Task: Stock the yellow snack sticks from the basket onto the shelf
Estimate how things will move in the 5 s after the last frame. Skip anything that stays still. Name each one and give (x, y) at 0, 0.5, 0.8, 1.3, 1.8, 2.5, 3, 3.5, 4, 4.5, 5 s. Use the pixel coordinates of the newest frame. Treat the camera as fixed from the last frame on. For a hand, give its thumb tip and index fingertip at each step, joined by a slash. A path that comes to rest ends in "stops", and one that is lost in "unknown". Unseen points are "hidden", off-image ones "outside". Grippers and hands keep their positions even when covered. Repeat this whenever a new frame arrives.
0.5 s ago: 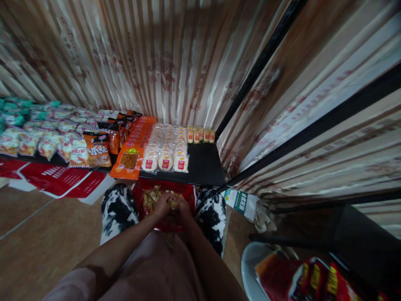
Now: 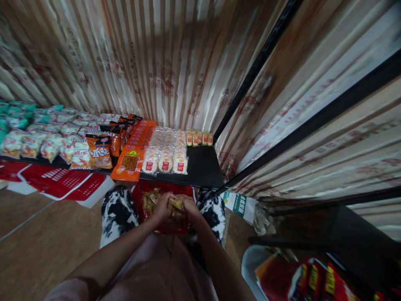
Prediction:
yellow snack stick with red label: (177, 203) (181, 198) (182, 195) (186, 189) (192, 180) (201, 169) (203, 163) (205, 154) (206, 147) (204, 142) (204, 140)
left hand: (168, 205)/(175, 199) (176, 199)/(178, 191) (176, 195)/(179, 188) (180, 193)/(181, 192) (190, 185)/(190, 185) (198, 176)/(200, 176) (202, 168)/(204, 169) (204, 156)/(203, 158) (200, 149)/(201, 146) stops

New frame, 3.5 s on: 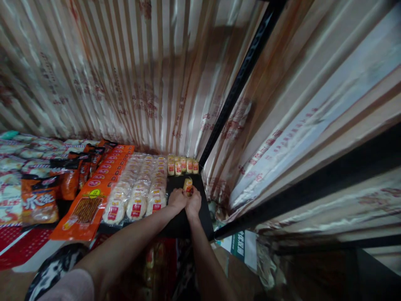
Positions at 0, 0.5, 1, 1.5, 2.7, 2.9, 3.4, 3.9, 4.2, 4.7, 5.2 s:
yellow snack stick with red label: (188, 186) (190, 176) (188, 169) (188, 167) stops
left hand: (185, 192)/(185, 193) (181, 181)/(183, 175) (179, 178)/(183, 174) (179, 177)/(183, 173) (181, 178)/(183, 176) (181, 179)/(184, 176) (181, 179)/(183, 175) (183, 181)/(185, 174) (185, 190)/(186, 182) unknown
right hand: (186, 191)/(191, 187) (189, 179)/(193, 176) (186, 173)/(190, 168) (186, 174)/(186, 172) (185, 174)/(187, 168) (185, 175)/(186, 167) (185, 175)/(185, 168) (186, 176)/(185, 171) (186, 185)/(184, 181) (184, 200)/(181, 196) (176, 220)/(173, 213)

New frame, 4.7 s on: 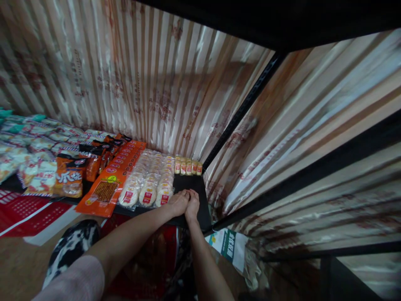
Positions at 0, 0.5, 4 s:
right hand: (189, 196)/(186, 192) (182, 211)/(179, 205) (142, 250)/(139, 241)

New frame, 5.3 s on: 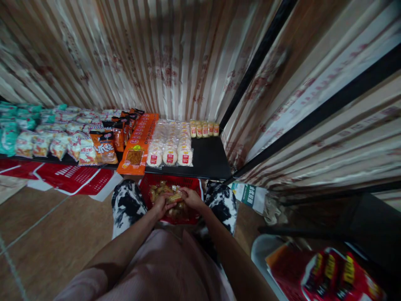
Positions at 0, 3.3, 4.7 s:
yellow snack stick with red label: (176, 197) (206, 168) (215, 143)
left hand: (170, 198)/(172, 194) (206, 166)/(204, 163) (217, 149)/(216, 147)
right hand: (182, 194)/(177, 191) (207, 175)/(207, 168) (215, 149)/(217, 145)

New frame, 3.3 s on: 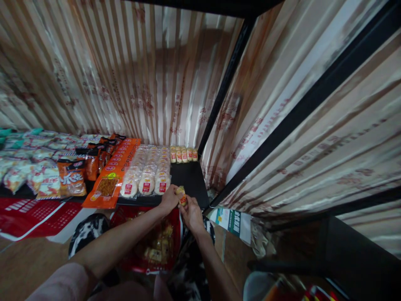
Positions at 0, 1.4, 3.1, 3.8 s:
yellow snack stick with red label: (182, 196) (192, 169) (192, 156) (192, 155)
left hand: (181, 194)/(180, 190) (193, 175)/(193, 172) (191, 164)/(193, 161) (190, 164)/(191, 160)
right hand: (182, 205)/(182, 196) (192, 175)/(194, 171) (192, 165)/(194, 158) (191, 166)/(191, 159)

